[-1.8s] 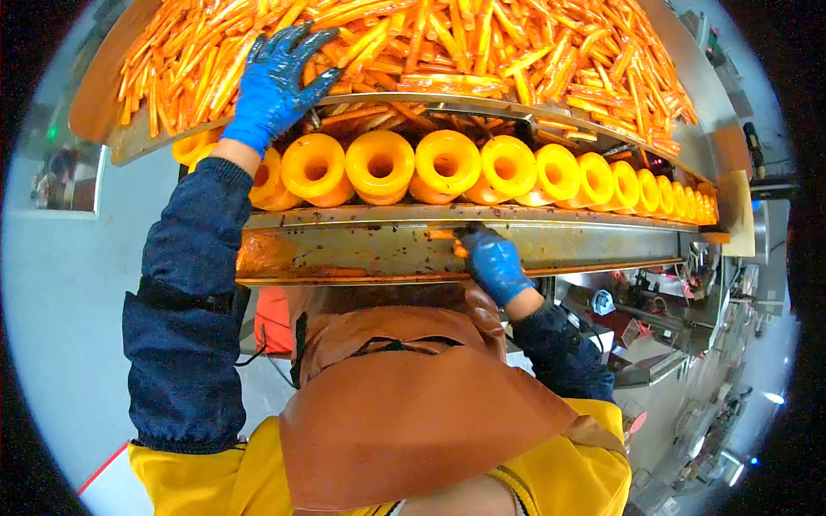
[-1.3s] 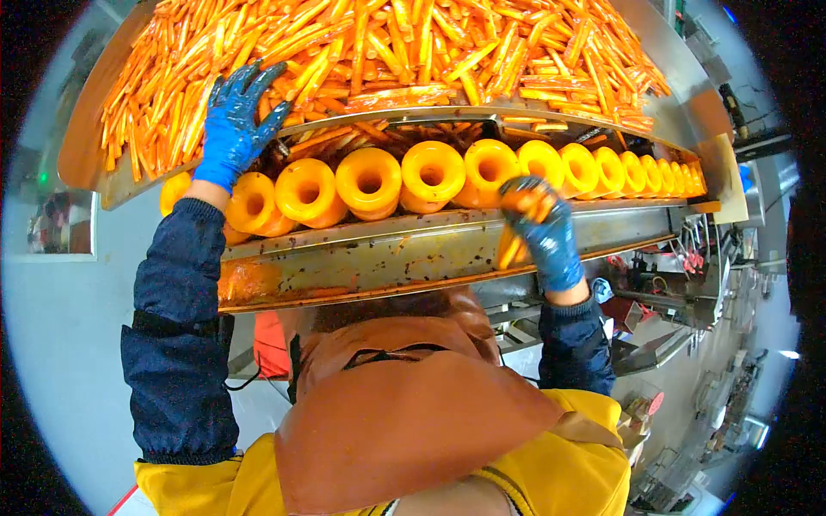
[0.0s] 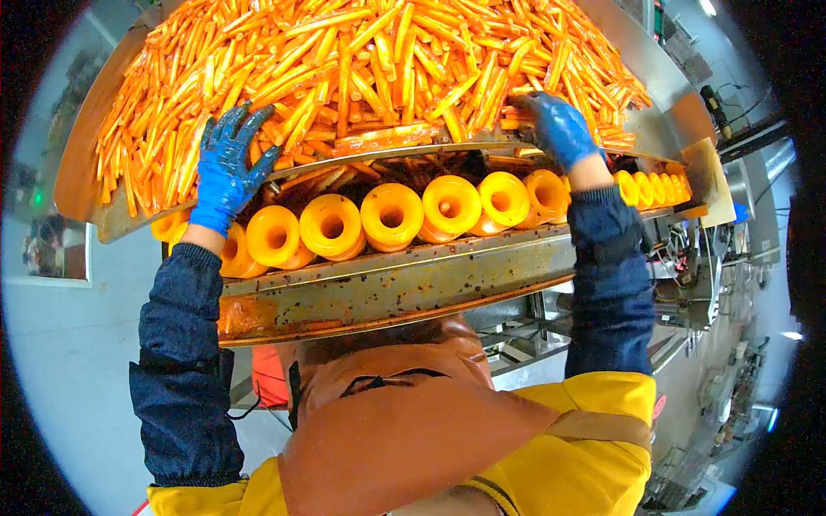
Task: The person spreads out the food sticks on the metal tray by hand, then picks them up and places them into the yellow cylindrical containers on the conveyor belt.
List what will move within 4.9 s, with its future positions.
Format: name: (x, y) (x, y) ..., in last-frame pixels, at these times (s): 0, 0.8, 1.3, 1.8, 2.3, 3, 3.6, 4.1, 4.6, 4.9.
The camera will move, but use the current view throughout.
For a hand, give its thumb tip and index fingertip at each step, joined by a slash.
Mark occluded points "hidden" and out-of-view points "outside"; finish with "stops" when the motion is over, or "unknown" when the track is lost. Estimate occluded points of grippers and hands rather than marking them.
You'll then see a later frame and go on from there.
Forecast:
small bunch of orange food sticks: (521, 114) (485, 197) (461, 195) hidden hidden hidden hidden hidden hidden hidden
small bunch of orange food sticks: hidden hidden hidden (548, 129) (551, 128) (465, 193) (425, 191) (434, 184) hidden hidden
bunch of orange food sticks: hidden hidden hidden hidden hidden hidden hidden hidden (588, 109) (565, 76)
right hand: (526, 122)/(517, 100) (479, 152)/(481, 134) (460, 167)/(482, 127) (558, 145)/(558, 119) (558, 150)/(549, 125) (467, 178)/(475, 157) (416, 203)/(425, 177) (451, 179)/(451, 167) (576, 114)/(601, 96) (558, 83)/(562, 77)

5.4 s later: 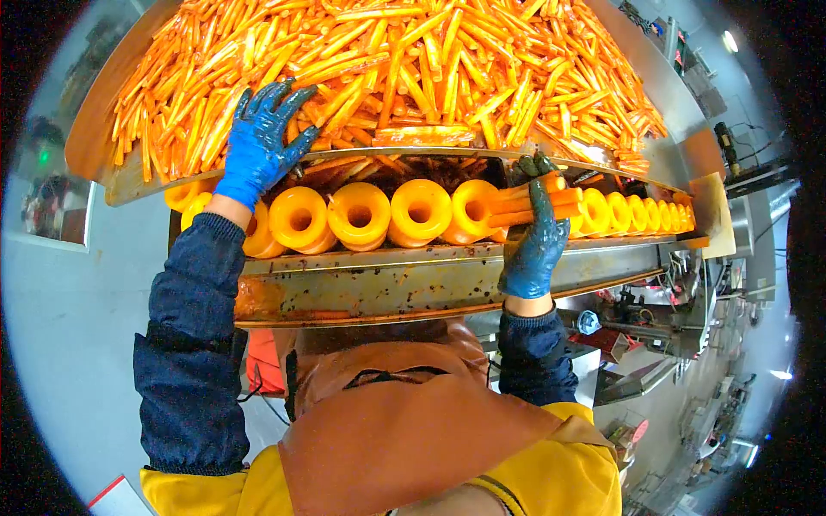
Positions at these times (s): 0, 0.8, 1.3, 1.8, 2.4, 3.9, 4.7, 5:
bunch of orange food sticks: (532, 203) (466, 210) hidden hidden hidden hidden hidden hidden
bunch of parallel orange food sticks: (426, 134) (426, 134) (426, 134) (421, 135) (491, 148) (516, 202) hidden hidden
bunch of orange food sticks: hidden hidden hidden hidden hidden (459, 111) (460, 95) (478, 111)
right hand: (519, 196)/(531, 173) (459, 185)/(481, 150) (396, 157)/(403, 125) (417, 149)/(416, 122) (468, 141)/(472, 131) (513, 181)/(522, 165) (438, 90)/(465, 87) (472, 89)/(471, 98)

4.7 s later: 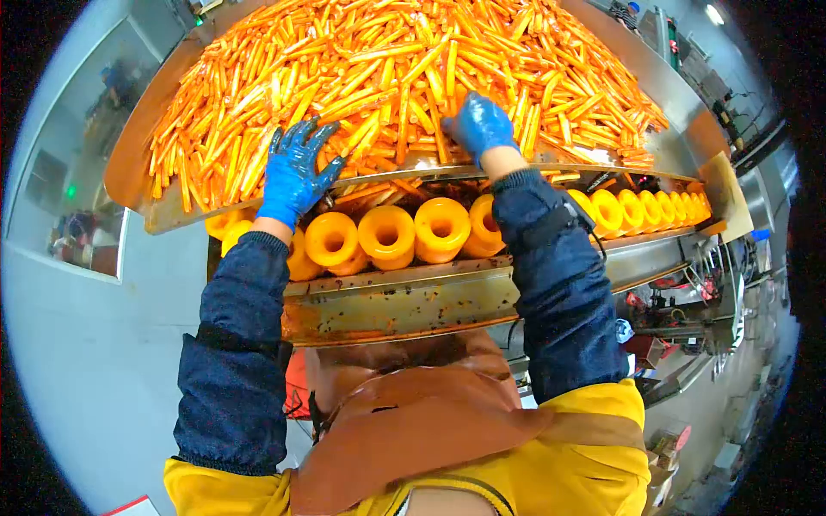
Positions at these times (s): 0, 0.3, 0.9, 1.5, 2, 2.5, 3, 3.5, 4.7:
bunch of orange food sticks: (465, 119) (481, 130) (543, 195) (561, 205) (575, 211) (483, 209) hidden hidden hidden
bunch of orange food sticks: hidden hidden hidden hidden hidden (478, 127) (462, 106) (510, 150) (369, 216)
bunch of orange food sticks: hidden hidden hidden hidden hidden hidden (361, 87) (288, 75) (332, 254)
left hand: (339, 159)/(335, 125) (340, 159)/(334, 124) (344, 155)/(336, 117) (492, 204)/(493, 192) (445, 163)/(448, 154) (354, 161)/(358, 147) (398, 116)/(383, 66) (297, 86)/(283, 81) (343, 252)/(339, 230)
right hand: (445, 116)/(468, 111) (473, 111)/(474, 120) (531, 200)/(532, 185) (546, 207)/(545, 197) (560, 207)/(560, 194) (475, 190)/(480, 174) (452, 117)/(474, 99) (539, 156)/(533, 142) (377, 232)/(390, 210)

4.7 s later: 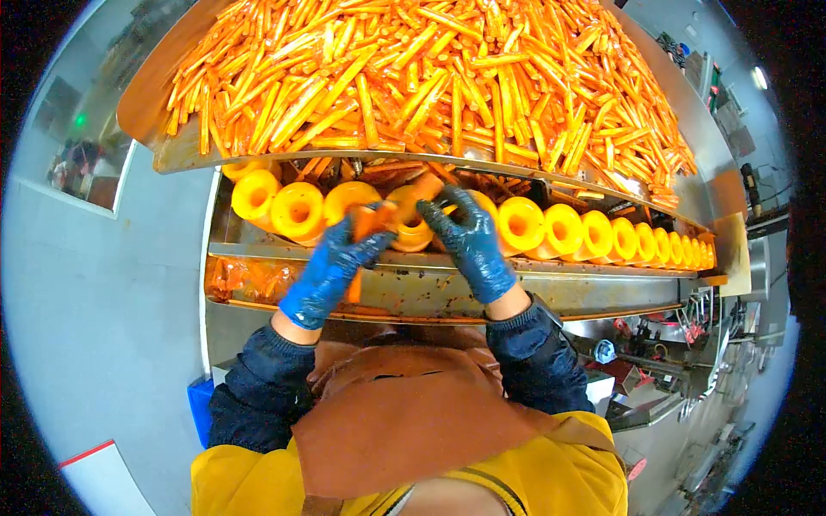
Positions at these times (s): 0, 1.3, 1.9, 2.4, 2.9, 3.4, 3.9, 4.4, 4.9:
bunch of orange food sticks: hidden hidden (564, 144) (596, 139) (464, 193) (442, 187) (411, 187) hidden hidden
small bunch of orange food sticks: hidden hidden hidden hidden hidden hidden hidden (409, 98) (376, 192)
left hand: (382, 230)/(378, 204) (356, 215)/(359, 196) (382, 150)/(391, 104) (351, 131)/(357, 90) (350, 130)/(354, 92) (350, 131)/(351, 90) (297, 110)/(274, 76) (318, 119)/(294, 80) (317, 119)/(295, 80)
right hand: (419, 215)/(434, 194) (263, 218)/(244, 194) (574, 146)/(562, 128) (596, 125)/(594, 123) (437, 187)/(442, 179) (419, 177)/(423, 150) (387, 178)/(384, 175) (419, 113)/(398, 97) (380, 191)/(379, 183)

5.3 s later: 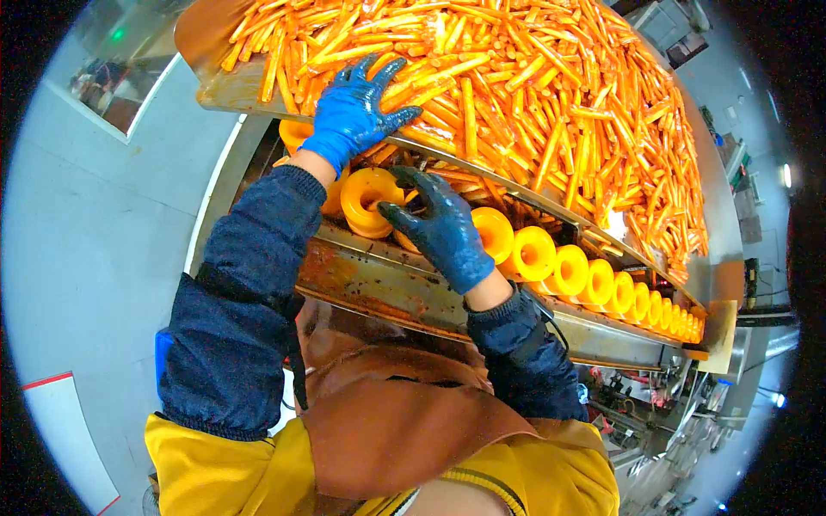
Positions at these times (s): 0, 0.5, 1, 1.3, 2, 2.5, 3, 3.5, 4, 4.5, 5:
bunch of orange food sticks: (471, 116) (475, 106) (518, 202) (468, 220) (431, 218) (480, 199) (488, 182) hidden hidden hidden hidden
bunch of orange food sticks: hidden hidden hidden hidden hidden hidden (377, 84) (363, 87) (391, 147) (416, 173) (390, 181)
right hand: (391, 203)/(403, 173) (467, 108)/(486, 98) (519, 219)/(507, 213) (472, 243)/(473, 231) (449, 220)/(445, 215) (455, 206)/(460, 192) (466, 180)/(467, 182) (594, 183)/(598, 169) (616, 181)/(623, 173) stops

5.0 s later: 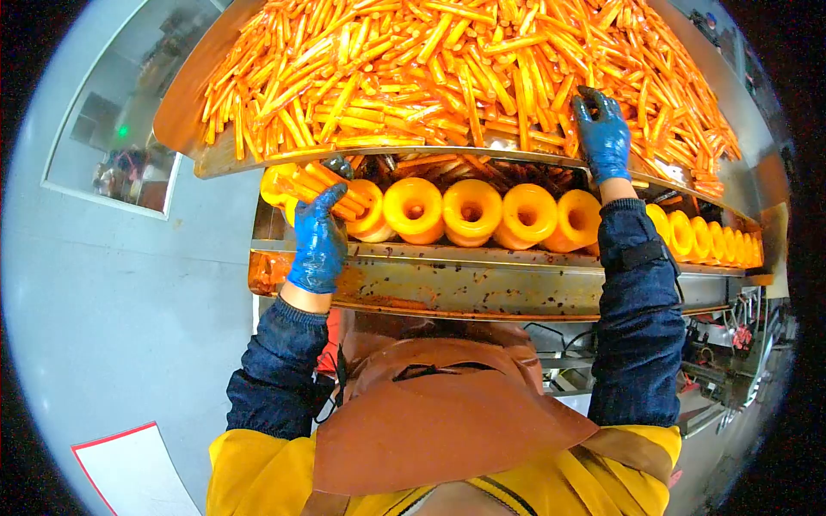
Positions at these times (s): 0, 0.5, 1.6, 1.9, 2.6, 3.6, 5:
bunch of orange food sticks: (323, 191) (301, 198) (280, 129) (320, 198) hidden hidden hidden
single orange food stick: hidden hidden (337, 111) (337, 111) (393, 121) hidden hidden
small bunch of orange food sticks: hidden hidden hidden hidden hidden (343, 138) (331, 217)
left hand: (343, 193)/(336, 175) (322, 188)/(321, 173) (301, 143)/(297, 130) (331, 207)/(330, 196) (380, 150)/(385, 118) (317, 169)/(323, 135) (347, 209)/(347, 191)

